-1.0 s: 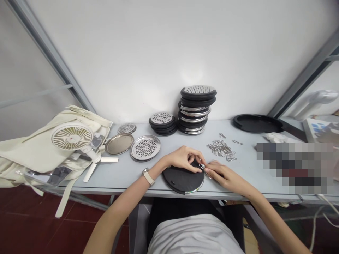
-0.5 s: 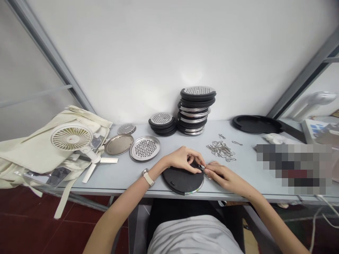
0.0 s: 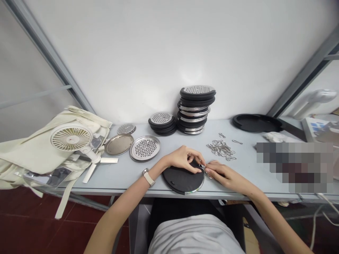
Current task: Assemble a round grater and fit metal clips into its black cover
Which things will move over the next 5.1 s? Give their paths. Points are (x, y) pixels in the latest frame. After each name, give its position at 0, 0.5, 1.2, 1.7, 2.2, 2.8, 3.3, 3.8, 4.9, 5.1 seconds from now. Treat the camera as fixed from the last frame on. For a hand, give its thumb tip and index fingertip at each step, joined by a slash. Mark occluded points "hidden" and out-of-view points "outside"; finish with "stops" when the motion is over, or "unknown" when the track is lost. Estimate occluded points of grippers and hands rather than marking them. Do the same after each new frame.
right hand: (206, 171)/(211, 180) (206, 171)/(211, 180) (207, 171)/(214, 180) (206, 171)/(209, 180) (206, 171)/(210, 179) (206, 170)/(203, 174) (205, 168)/(202, 174) (206, 170)/(202, 174) (205, 170)/(207, 177) (206, 169)/(209, 178)

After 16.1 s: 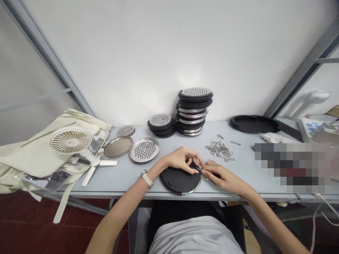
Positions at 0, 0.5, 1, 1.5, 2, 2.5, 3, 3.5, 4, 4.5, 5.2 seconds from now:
right hand: (203, 172)/(208, 180) (203, 172)/(209, 180) (203, 172)/(209, 181) (203, 171)/(209, 181) (202, 170)/(207, 180) (203, 172)/(208, 181) (203, 171)/(209, 180) (202, 169)/(205, 178) (202, 170)/(206, 179) (202, 171)/(206, 179) (202, 169)/(201, 176)

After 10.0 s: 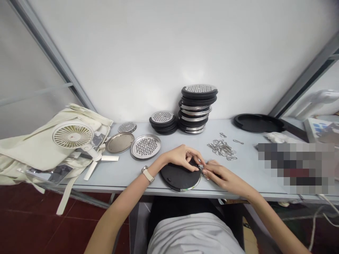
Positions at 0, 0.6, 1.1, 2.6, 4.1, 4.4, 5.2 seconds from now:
right hand: (204, 171)/(210, 180) (202, 169)/(205, 177) (202, 169)/(207, 178) (201, 167)/(199, 173) (203, 170)/(208, 178) stops

